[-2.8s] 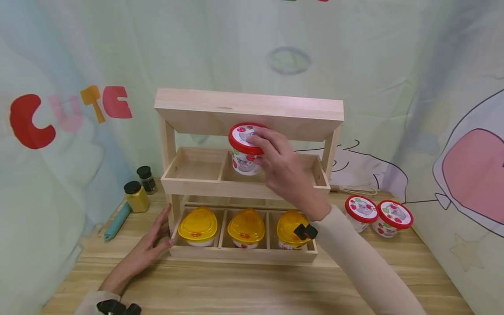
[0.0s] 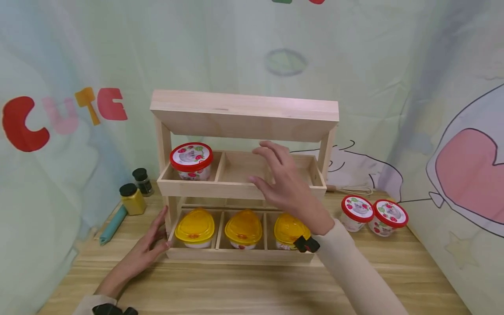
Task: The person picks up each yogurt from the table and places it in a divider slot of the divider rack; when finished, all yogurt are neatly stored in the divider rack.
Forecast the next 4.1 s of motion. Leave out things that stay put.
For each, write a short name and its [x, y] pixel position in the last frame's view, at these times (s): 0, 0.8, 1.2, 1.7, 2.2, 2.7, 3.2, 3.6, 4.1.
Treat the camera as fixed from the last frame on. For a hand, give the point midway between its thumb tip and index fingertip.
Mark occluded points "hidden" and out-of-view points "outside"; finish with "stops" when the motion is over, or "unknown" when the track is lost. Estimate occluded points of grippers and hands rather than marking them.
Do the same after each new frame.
red-lidded yogurt cup: [355, 214] [355, 214] [355, 214] [355, 214] [355, 212] [355, 212] [358, 200] [360, 187] [359, 176]
right hand: [242, 166] [306, 178] [328, 183] [340, 198] [338, 207] [338, 211] [342, 199] [344, 188] [344, 179]

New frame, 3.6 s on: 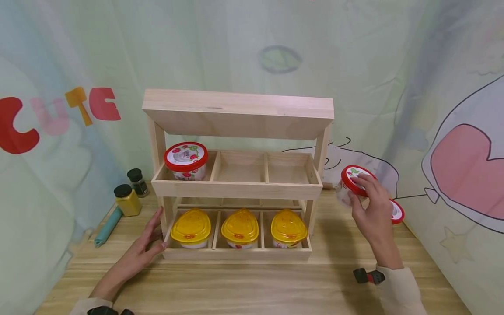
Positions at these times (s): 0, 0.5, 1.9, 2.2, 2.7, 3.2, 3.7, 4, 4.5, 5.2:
red-lidded yogurt cup: [355, 186] [353, 175] [306, 157] [292, 155] [269, 155] [251, 155] [241, 160] stops
right hand: [340, 186] [340, 177] [294, 160] [280, 159] [256, 159] [238, 158] [228, 165] [228, 168] [240, 165] [306, 173]

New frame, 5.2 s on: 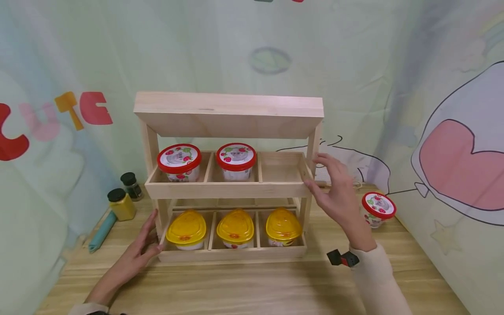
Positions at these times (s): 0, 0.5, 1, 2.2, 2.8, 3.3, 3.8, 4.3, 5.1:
red-lidded yogurt cup: [377, 210] [377, 210] [377, 210] [372, 208] [372, 207] [375, 197] [373, 183] [365, 175] [337, 165]
right hand: [299, 172] [331, 179] [351, 188] [360, 206] [360, 205] [365, 196] [362, 183] [356, 176] [333, 167]

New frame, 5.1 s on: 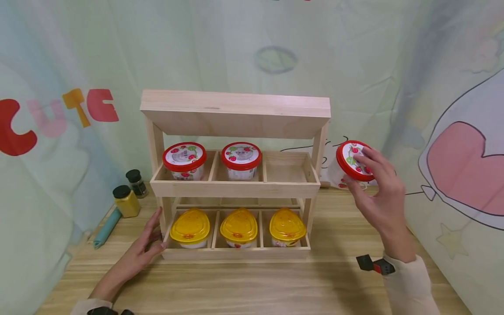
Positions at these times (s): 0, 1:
red-lidded yogurt cup: [353, 165] [302, 158]
right hand: [339, 168] [291, 161]

